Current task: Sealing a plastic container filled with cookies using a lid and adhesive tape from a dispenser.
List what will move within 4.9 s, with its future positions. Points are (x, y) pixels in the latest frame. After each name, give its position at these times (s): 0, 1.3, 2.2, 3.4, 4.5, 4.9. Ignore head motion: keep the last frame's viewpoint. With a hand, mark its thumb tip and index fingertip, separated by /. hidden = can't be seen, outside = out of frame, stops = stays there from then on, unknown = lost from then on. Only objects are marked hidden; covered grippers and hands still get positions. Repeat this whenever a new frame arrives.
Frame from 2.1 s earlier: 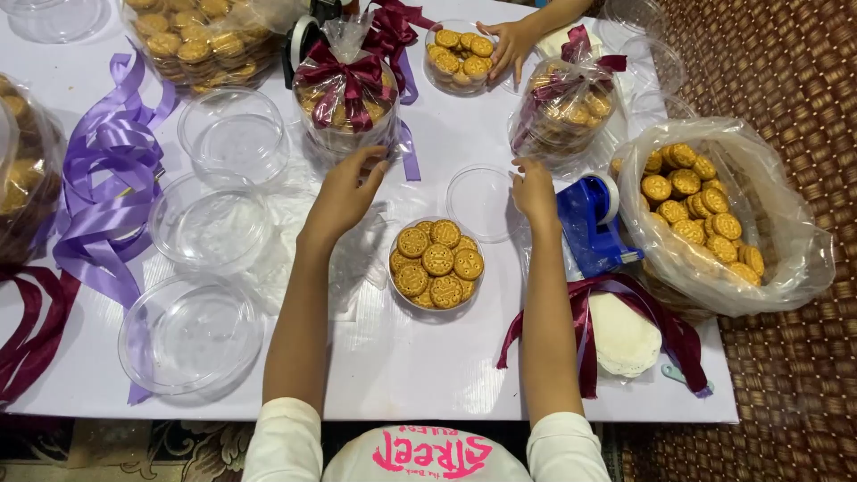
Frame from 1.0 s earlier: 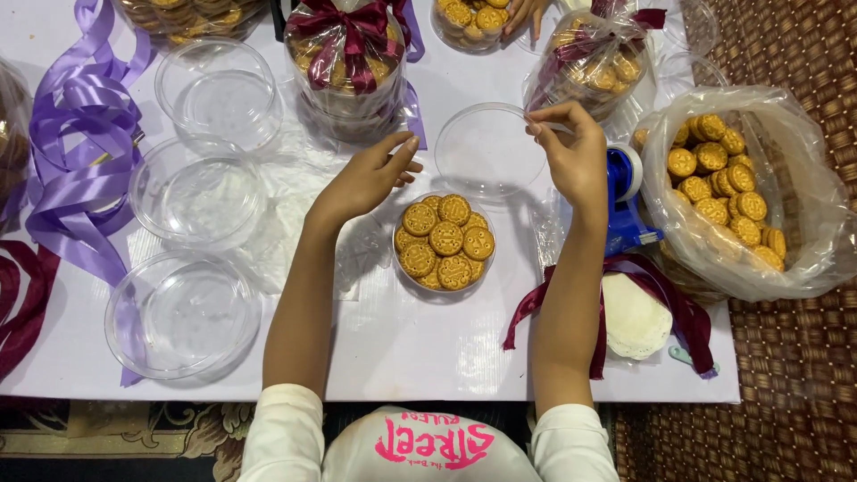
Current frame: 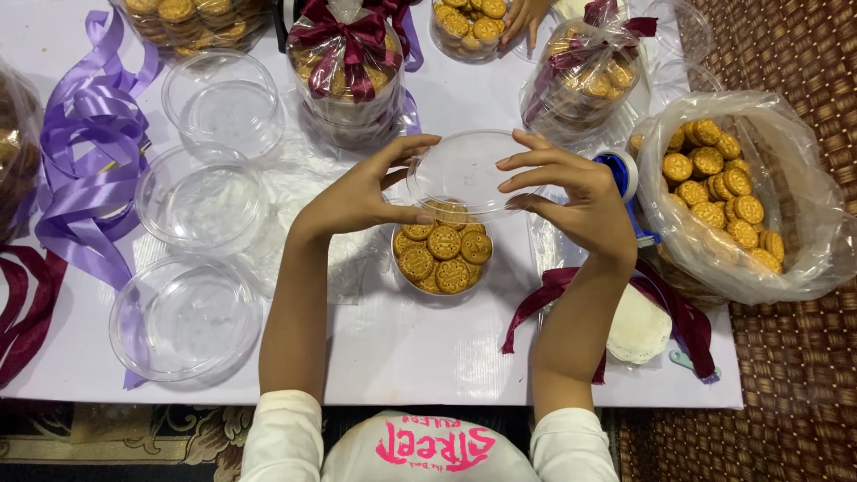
clear round plastic lid: (469, 173) (452, 229) (439, 242) (438, 244) (443, 211) (450, 210)
round plastic container of cookies: (442, 250) (442, 250) (439, 245) (438, 247) (443, 215) (450, 216)
left hand: (432, 229)/(437, 138) (435, 281)/(427, 174) (418, 301)/(412, 194) (422, 303)/(417, 194) (430, 268)/(416, 185) (437, 221)/(428, 171)
right hand: (509, 208)/(503, 186) (475, 289)/(457, 192) (463, 310)/(435, 216) (464, 308)/(433, 221) (461, 274)/(442, 213) (509, 231)/(514, 218)

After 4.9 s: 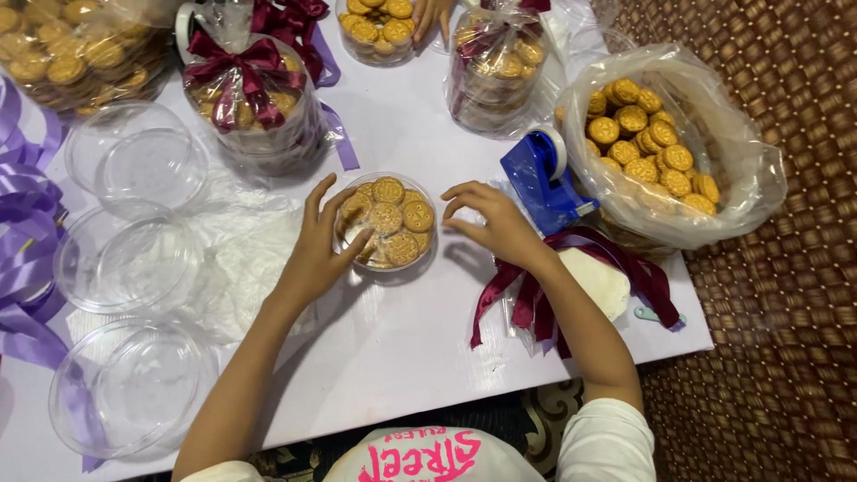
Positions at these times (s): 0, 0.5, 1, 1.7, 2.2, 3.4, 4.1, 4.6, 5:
left hand: (372, 235)/(353, 187) (375, 211)/(366, 172) (322, 210)/(314, 198) (321, 223)/(311, 215) (329, 227)/(319, 214) (329, 226)/(320, 210) stops
right hand: (445, 230)/(448, 216) (571, 211)/(582, 198) (581, 197)/(589, 200) (592, 203)/(603, 210) (597, 217)/(596, 222) (614, 225)/(601, 233) (604, 221)/(592, 226) (598, 232)/(590, 233) (593, 232)/(593, 237)

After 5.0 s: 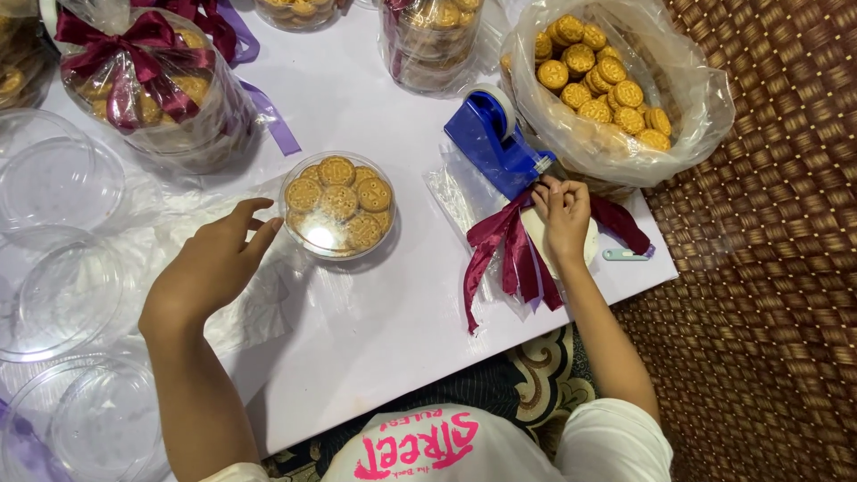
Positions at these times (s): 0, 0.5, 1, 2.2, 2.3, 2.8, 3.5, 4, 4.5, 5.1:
strip of clear tape: hidden (546, 177) (546, 175) (349, 269) (347, 267) (346, 270) (347, 268) (349, 263) stops
left hand: (277, 224)/(266, 204) (279, 224)/(268, 205) (281, 216)/(276, 198) (332, 295)/(329, 234) (334, 298)/(320, 242) (331, 280)/(322, 263) (322, 268)/(316, 264) (317, 280)/(317, 262) stops
right hand: (555, 185)/(555, 190) (557, 184)/(560, 187) (562, 182)/(563, 184) (364, 280)/(362, 266) (365, 279)/(364, 264) (365, 282)/(361, 267) (368, 272)/(369, 260) (366, 262)/(373, 256) stops

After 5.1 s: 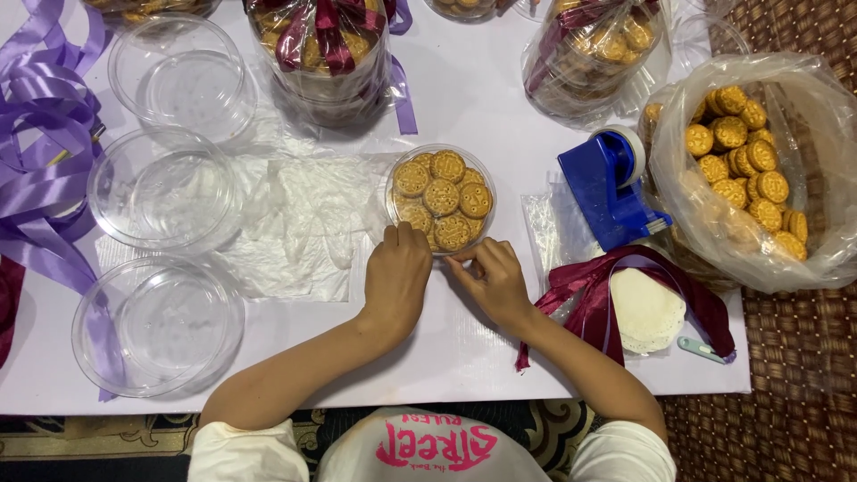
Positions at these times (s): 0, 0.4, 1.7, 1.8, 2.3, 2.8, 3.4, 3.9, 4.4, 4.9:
left hand: (398, 267)/(405, 254) (380, 253)/(392, 223) (433, 257)/(465, 208) stops
right hand: (450, 265)/(460, 262) (453, 261)/(473, 260) (599, 173)/(659, 128) (600, 170)/(660, 126) (600, 175)/(664, 123) (679, 227)/(681, 217) (664, 211)/(663, 219) (661, 214)/(661, 223) (669, 235)/(666, 242) (673, 248)/(668, 258)

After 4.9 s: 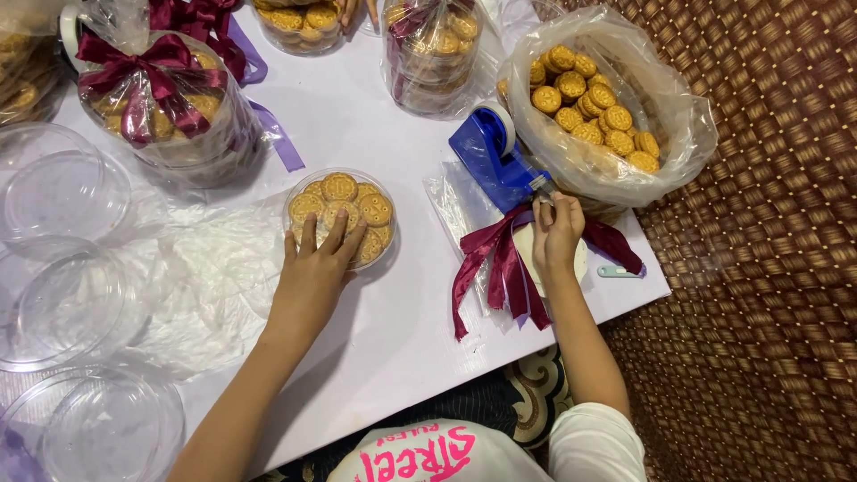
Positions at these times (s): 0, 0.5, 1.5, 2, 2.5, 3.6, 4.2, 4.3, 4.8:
left hand: (354, 273)/(363, 220) (355, 272)/(362, 220) (355, 272)/(364, 220) (355, 273)/(363, 220) (355, 273)/(364, 221) (346, 273)/(363, 221) (334, 284)/(366, 220) (329, 279)/(361, 221) (339, 278)/(359, 224)

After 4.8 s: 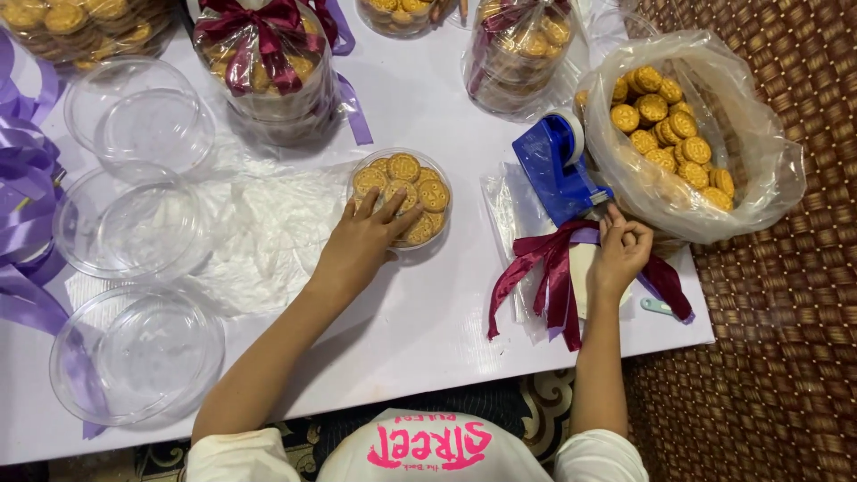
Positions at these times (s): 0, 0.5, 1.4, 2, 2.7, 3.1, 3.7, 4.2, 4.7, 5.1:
strip of clear tape: hidden (594, 215) (430, 259) (425, 261) (422, 257) (424, 254) (424, 251) stops
left hand: (390, 253)/(420, 205) (384, 239)/(419, 217) (398, 248)/(430, 230) (414, 274)/(418, 206) (414, 268)/(418, 205) (415, 262)/(418, 206) (415, 257)/(418, 205) (414, 254)/(418, 209) (413, 255)/(419, 214) (412, 255)/(419, 219)
right hand: (620, 219)/(623, 225) (606, 235)/(608, 239) (439, 267)/(443, 261) (433, 266)/(437, 256) (432, 263)/(435, 253) (433, 260)/(438, 253) (434, 259)/(438, 252) (435, 256)/(441, 249) (440, 252)/(446, 246) (439, 249)/(447, 243)

